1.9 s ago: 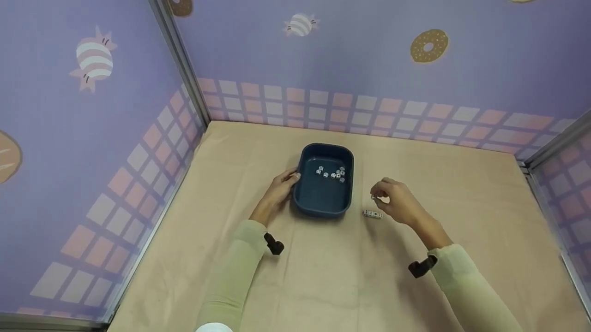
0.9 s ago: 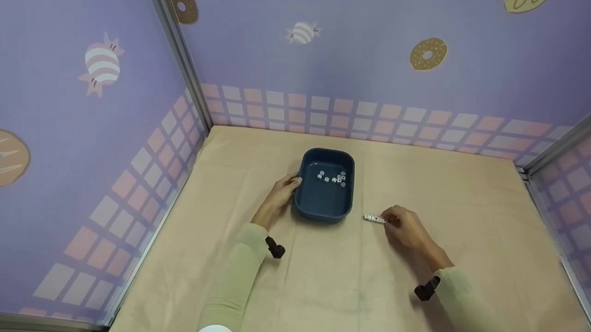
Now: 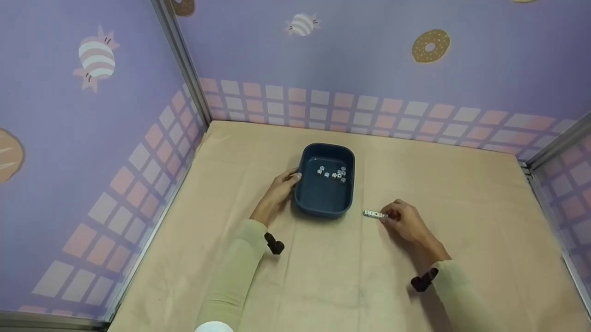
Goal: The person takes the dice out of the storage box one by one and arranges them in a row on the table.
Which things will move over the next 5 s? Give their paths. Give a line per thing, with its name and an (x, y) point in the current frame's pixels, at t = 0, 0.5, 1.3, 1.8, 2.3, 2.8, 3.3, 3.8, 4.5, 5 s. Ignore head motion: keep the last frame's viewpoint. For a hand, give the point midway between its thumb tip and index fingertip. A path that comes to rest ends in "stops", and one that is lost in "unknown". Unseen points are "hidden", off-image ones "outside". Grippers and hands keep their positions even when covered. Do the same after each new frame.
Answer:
small white die: (319, 172) (319, 172) (319, 172) (319, 172) (319, 172) hidden hidden hidden (319, 174) (356, 182)
right hand: (377, 213) (376, 214) (376, 214) (357, 182) (320, 163) (316, 170) (315, 173) (315, 175) (315, 172) (353, 179)

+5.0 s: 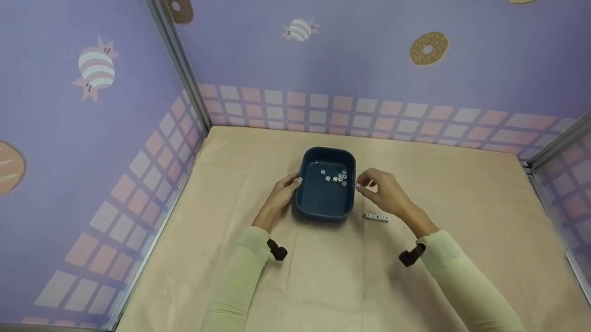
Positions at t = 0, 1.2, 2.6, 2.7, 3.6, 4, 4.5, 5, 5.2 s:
small white die: (357, 185) (392, 219) stops
right hand: (354, 183) (387, 217) (384, 208) (381, 202) (324, 162) (319, 165) (317, 171) (316, 178) (316, 181)

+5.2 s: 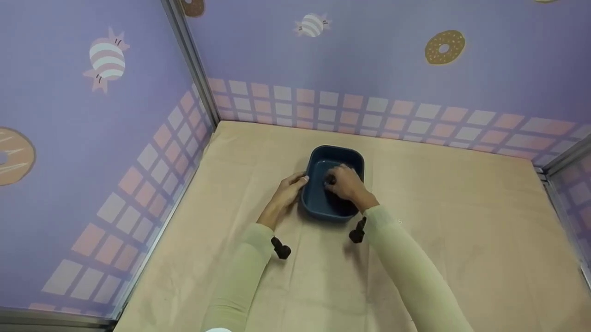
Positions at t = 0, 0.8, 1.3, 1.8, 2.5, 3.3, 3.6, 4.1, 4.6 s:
small white die: hidden (332, 178) (382, 189) (404, 215) (403, 223) stops
right hand: (322, 180) (328, 174) (378, 186) (402, 211) (399, 220) (395, 215) (380, 195) (346, 177) (331, 173)

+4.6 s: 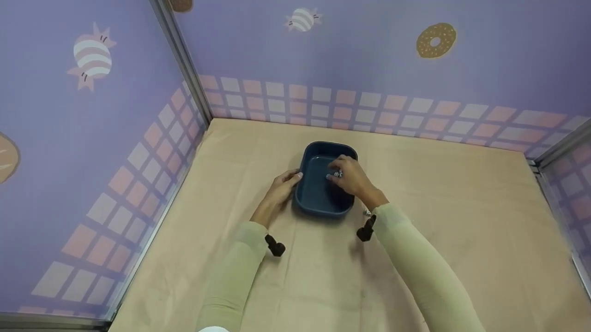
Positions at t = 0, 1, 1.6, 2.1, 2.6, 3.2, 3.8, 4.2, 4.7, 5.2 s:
small white die: hidden hidden (328, 179) (359, 178) (400, 213) (401, 218) stops
right hand: (325, 169) (326, 174) (325, 175) (355, 177) (395, 210) (396, 216) (392, 215) (393, 215) (393, 215) (370, 185)

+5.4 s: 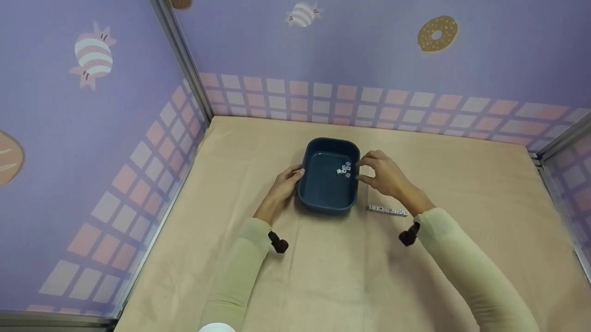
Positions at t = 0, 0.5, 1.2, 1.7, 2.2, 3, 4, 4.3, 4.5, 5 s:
small white die: (339, 171) hidden hidden hidden hidden hidden (398, 185) (414, 202) (413, 210) (411, 214)
right hand: (353, 168) (334, 164) (331, 167) (332, 168) (334, 168) (332, 168) (392, 183) (409, 200) (409, 207) (404, 212)

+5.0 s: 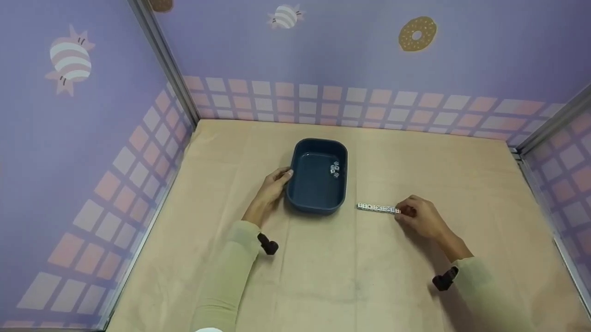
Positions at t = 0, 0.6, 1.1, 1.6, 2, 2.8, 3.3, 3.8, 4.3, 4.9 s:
right hand: (392, 209) (390, 209) (389, 206) (356, 178) (333, 168) (330, 173) (332, 174) (332, 174) (332, 177) (332, 179)

